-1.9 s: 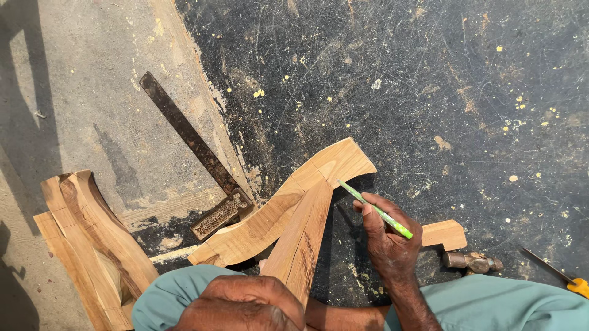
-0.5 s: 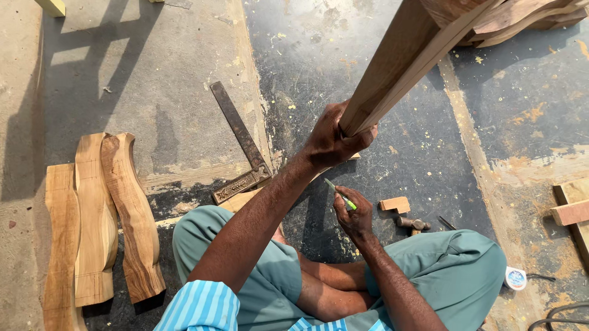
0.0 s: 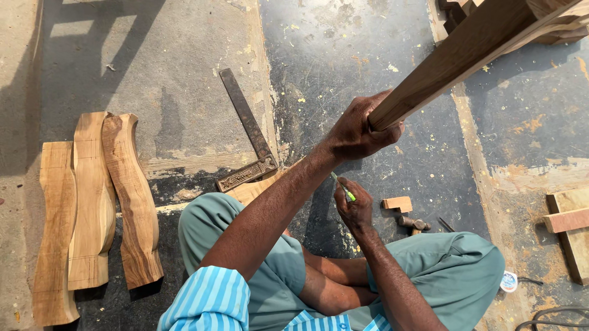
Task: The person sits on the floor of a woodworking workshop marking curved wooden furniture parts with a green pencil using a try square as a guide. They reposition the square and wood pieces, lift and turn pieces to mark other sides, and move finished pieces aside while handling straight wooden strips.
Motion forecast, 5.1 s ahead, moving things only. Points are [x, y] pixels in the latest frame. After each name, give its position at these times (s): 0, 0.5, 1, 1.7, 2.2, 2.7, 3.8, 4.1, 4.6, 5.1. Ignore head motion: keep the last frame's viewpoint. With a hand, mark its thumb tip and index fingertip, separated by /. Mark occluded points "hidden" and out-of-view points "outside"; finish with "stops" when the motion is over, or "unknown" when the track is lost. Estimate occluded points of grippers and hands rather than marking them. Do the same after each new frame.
green pencil: [344, 188] [340, 190] [341, 190] [341, 194] [337, 193] [338, 194] [397, 177] [423, 175] [434, 157] [353, 151]
metal try square: [250, 124] [250, 124] [250, 124] [250, 124] [250, 124] [250, 124] [250, 124] [246, 130] [280, 98] [312, 105]
straight wooden strip: [419, 87] [397, 92] [394, 95] [387, 104] [380, 109] [382, 113] [348, 78] [396, 112] [408, 102] [422, 132]
left hand: [405, 126]/[405, 109] [409, 122]/[402, 117] [409, 125]/[403, 119] [404, 130]/[398, 123] [404, 136]/[402, 121] [404, 138]/[402, 124] [357, 104]/[340, 88] [252, 185]/[241, 171] [300, 163]/[288, 145] [313, 177]/[304, 153]
right hand: [339, 187]/[340, 179] [333, 183]/[333, 175] [333, 183]/[333, 175] [332, 186]/[332, 178] [326, 185]/[328, 179] [326, 186]/[330, 179] [383, 175]/[402, 157] [411, 177]/[427, 167] [420, 162]/[436, 149] [339, 151]/[341, 147]

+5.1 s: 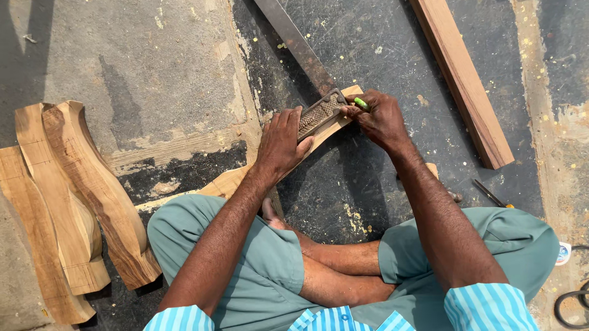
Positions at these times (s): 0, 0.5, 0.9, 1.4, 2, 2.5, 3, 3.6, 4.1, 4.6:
green pencil: [361, 103] [369, 95] [369, 94] [373, 91] [373, 89] [374, 87] stops
metal try square: [298, 46] [310, 63] [309, 61] [310, 60] [311, 59] [311, 55] stops
right hand: [342, 107]/[344, 99] [347, 107]/[349, 101] [348, 106]/[348, 100] [351, 105]/[352, 99] [351, 105]/[353, 98] [353, 102]/[356, 95] stops

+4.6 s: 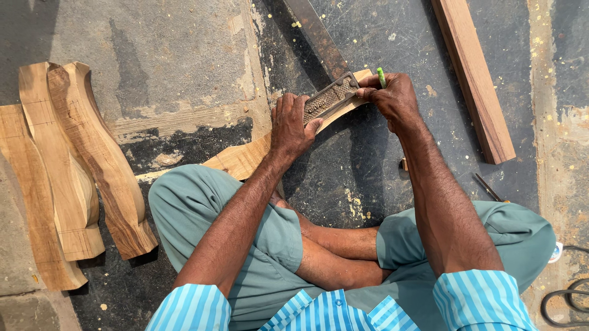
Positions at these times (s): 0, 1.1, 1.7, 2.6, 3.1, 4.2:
green pencil: [382, 78] [371, 109] [371, 111] [379, 87] [379, 84] [381, 80]
right hand: [360, 92]/[361, 86] [361, 107]/[365, 103] [361, 109]/[363, 105] [364, 95]/[363, 97] stops

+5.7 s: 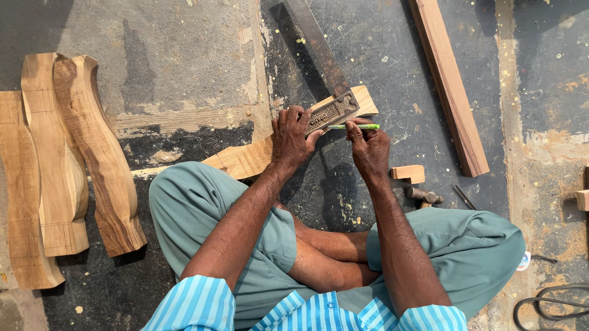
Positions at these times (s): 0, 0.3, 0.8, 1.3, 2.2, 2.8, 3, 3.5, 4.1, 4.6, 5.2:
green pencil: [355, 127] [364, 120] [363, 128] [339, 143] [373, 171] [378, 161] [398, 161] [358, 133] [402, 183] [354, 169] [345, 155]
metal try square: [318, 48] [318, 46] [320, 48] [319, 48] [200, 18] [212, 23] [212, 23] [212, 23] [211, 24] [339, 111] [326, 90]
curved wooden leg: [262, 152] [262, 152] [262, 152] [262, 152] [262, 152] [287, 125] [304, 131] [292, 145] [282, 154] stops
left hand: [319, 135]/[309, 111] [320, 135]/[310, 111] [319, 135]/[310, 112] [319, 135]/[309, 113] [249, 85]/[222, 68] [275, 133]/[294, 111] [296, 134]/[314, 122] [282, 117]/[261, 102] [252, 81]/[232, 62] [293, 172]/[325, 152] [297, 165]/[328, 136]
right hand: [349, 125]/[348, 125] [355, 117]/[357, 116] [355, 123]/[357, 120] [334, 138]/[340, 129] [363, 172]/[357, 171] [369, 165]/[367, 159] [388, 170]/[390, 147] [357, 147]/[357, 127] [390, 182]/[389, 175] [341, 168]/[335, 153] [326, 152]/[328, 144]

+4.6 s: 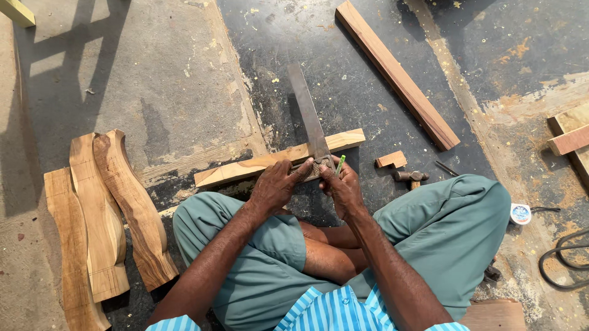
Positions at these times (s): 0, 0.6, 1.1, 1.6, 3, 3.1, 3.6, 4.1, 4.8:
green pencil: [340, 165] [332, 158] [334, 158] [333, 159] [337, 159] [335, 157] [347, 157] [344, 157] [376, 141]
metal try square: [309, 118] [298, 107] [298, 106] [298, 105] [298, 108] [299, 107] [310, 104] stops
left hand: [292, 184]/[312, 158] [296, 180]/[314, 147] [299, 183]/[315, 148] [297, 182]/[313, 148] [299, 181]/[315, 149] [300, 181]/[318, 149] [308, 182]/[326, 147] stops
right hand: [328, 166]/[322, 157] [314, 159]/[315, 153] [316, 160]/[315, 153] [316, 162]/[314, 156] [326, 159]/[323, 159] [320, 162]/[317, 157] [332, 159]/[328, 154] [330, 160]/[326, 155] [371, 136]/[361, 142]

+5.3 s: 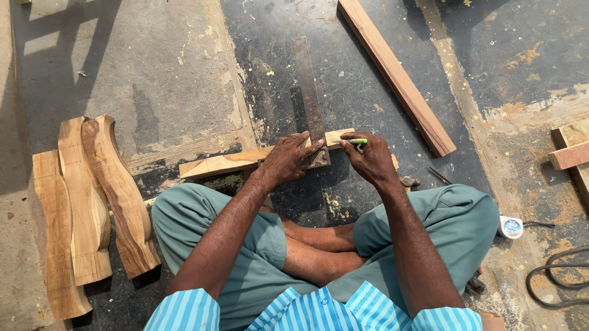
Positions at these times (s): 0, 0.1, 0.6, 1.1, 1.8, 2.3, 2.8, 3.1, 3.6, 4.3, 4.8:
green pencil: [353, 142] [346, 139] [365, 140] [360, 129] [364, 131] [363, 140] [365, 140] [364, 140] [365, 140] [363, 178] [353, 172]
metal try square: [310, 99] [310, 99] [236, 87] [168, 257] [186, 265] [185, 260] stops
curved wooden leg: [261, 155] [261, 155] [261, 155] [278, 147] [277, 143] [275, 148] [274, 148] [273, 149] [271, 149] [248, 149] [310, 211]
left hand: [303, 176]/[323, 142] [303, 176]/[323, 142] [267, 153]/[243, 113] [243, 299]/[214, 278] [282, 268]/[262, 250] [319, 161]/[319, 159] [319, 163]/[318, 162] [321, 165]/[319, 162] [304, 157]/[304, 153] [219, 146]/[249, 126] [293, 165]/[326, 170]
right hand: [341, 146]/[343, 141] [337, 141]/[337, 132] [353, 154]/[360, 136] [350, 134]/[351, 147] [353, 134]/[355, 146] [354, 143]/[356, 157] [355, 144]/[357, 157] [355, 145]/[357, 158] [355, 144]/[358, 159] [347, 194]/[351, 177] [350, 181]/[354, 176]

